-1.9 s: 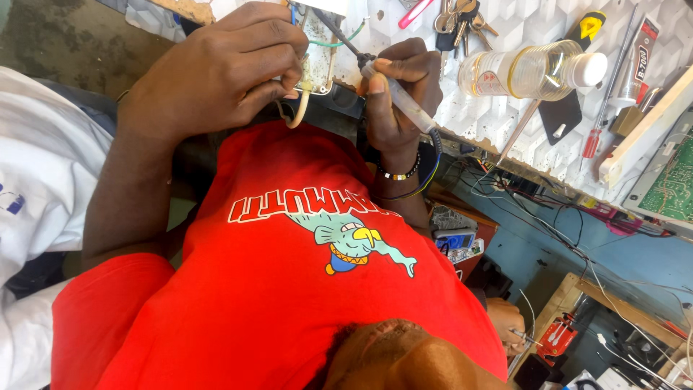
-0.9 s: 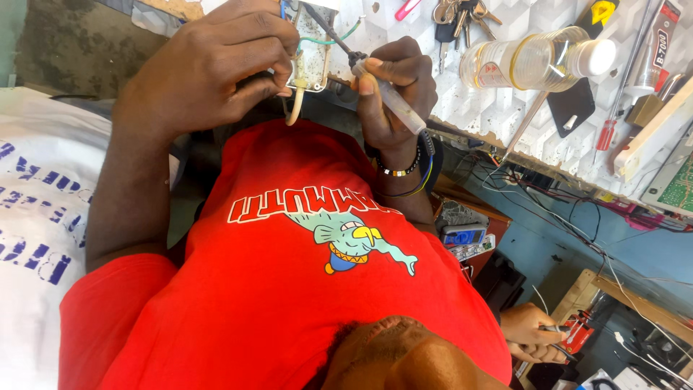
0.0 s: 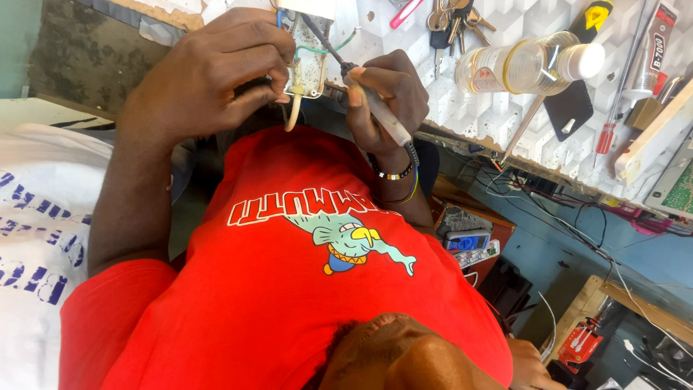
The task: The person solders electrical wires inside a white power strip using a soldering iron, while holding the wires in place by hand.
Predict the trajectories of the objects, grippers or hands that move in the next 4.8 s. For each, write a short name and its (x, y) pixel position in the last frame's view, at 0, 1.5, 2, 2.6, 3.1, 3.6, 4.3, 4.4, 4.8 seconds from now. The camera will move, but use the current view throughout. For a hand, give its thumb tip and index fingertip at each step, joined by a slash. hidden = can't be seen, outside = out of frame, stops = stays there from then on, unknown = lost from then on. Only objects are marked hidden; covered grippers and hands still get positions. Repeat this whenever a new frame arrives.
soldering iron: (374, 102) (444, 86) (435, 89) (391, 90) (399, 80) (402, 76) (399, 76) (399, 76) (403, 64)
left hand: (278, 93)/(270, 81) (287, 97)/(315, 39) (290, 92)/(297, 64) (289, 95)/(292, 67) (294, 93)/(287, 69) (290, 94)/(286, 73) stops
right hand: (351, 84)/(364, 71) (454, 107)/(462, 75) (438, 104)/(443, 73) (377, 71)/(383, 65) (387, 65)/(387, 61) (397, 63)/(392, 55) (391, 65)/(388, 60) (389, 61)/(388, 60) (388, 48)/(390, 48)

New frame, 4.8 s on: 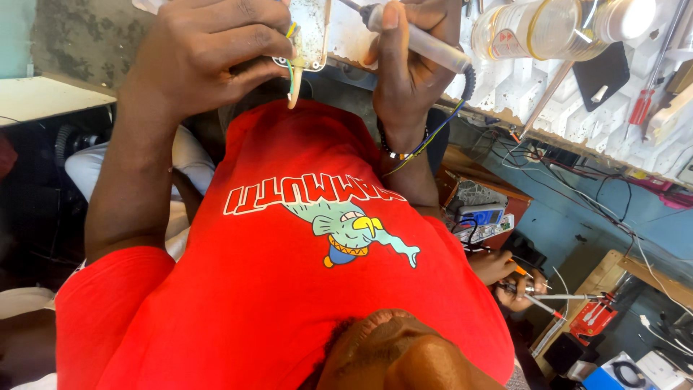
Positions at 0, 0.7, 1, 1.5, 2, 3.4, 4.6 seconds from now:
soldering iron: (409, 35) (395, 56) (383, 60) (384, 58) (383, 61) (404, 56) (345, 67)
white power strip with wires: (309, 30) (308, 39) (309, 40) (314, 39) (312, 40) (316, 44) hidden
left hand: (279, 75)/(272, 55) (278, 72)/(275, 53) (275, 68)/(279, 50) (283, 66)/(285, 50) (281, 67)/(283, 51) (288, 66)/(287, 51) (217, 86)/(210, 71)
right hand: (392, 16)/(394, 17) (374, 32)/(383, 32) (356, 35)/(375, 33) (356, 37)/(379, 30) (350, 44)/(375, 30) (377, 36)/(378, 32) (345, 70)/(364, 66)

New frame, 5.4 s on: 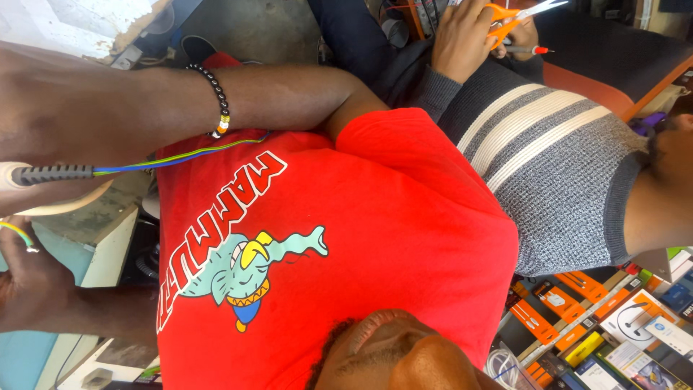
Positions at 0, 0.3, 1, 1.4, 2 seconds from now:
soldering iron: (9, 175) outside outside outside outside
left hand: (21, 231)/(11, 227) (6, 227)/(11, 228) outside outside outside
right hand: (38, 152)/(15, 153) (4, 169)/outside outside outside outside

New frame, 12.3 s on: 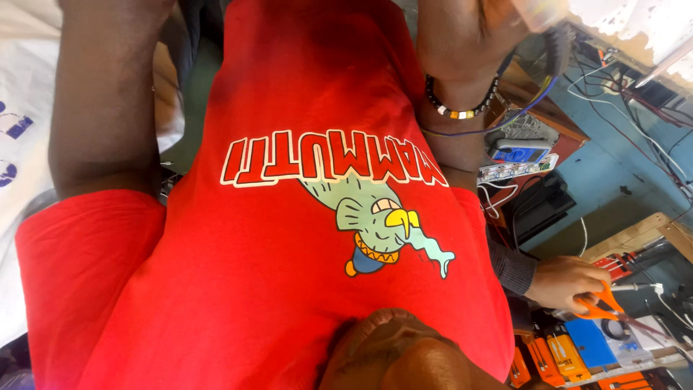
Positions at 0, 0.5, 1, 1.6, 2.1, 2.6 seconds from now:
soldering iron: hidden (492, 23) (418, 57) (411, 62) (399, 70) (399, 68)

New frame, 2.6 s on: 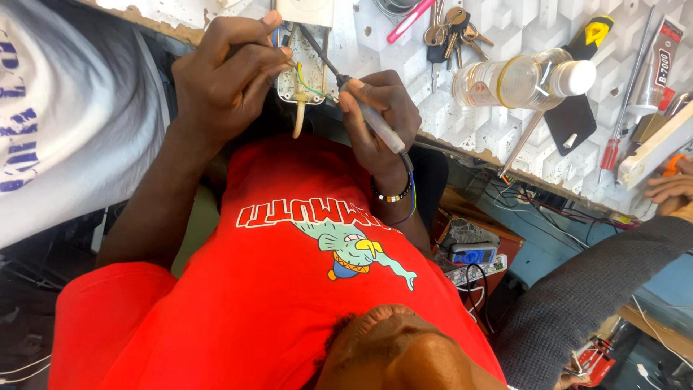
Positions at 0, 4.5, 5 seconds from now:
soldering iron: (368, 113) (381, 102) (378, 99)
white power strip with wires: (306, 54) (300, 75) hidden
left hand: (281, 60)/(280, 55) (260, 79)/(274, 58) unknown
right hand: (340, 91)/(356, 86) (357, 83)/(369, 77) (344, 75)/(351, 74)

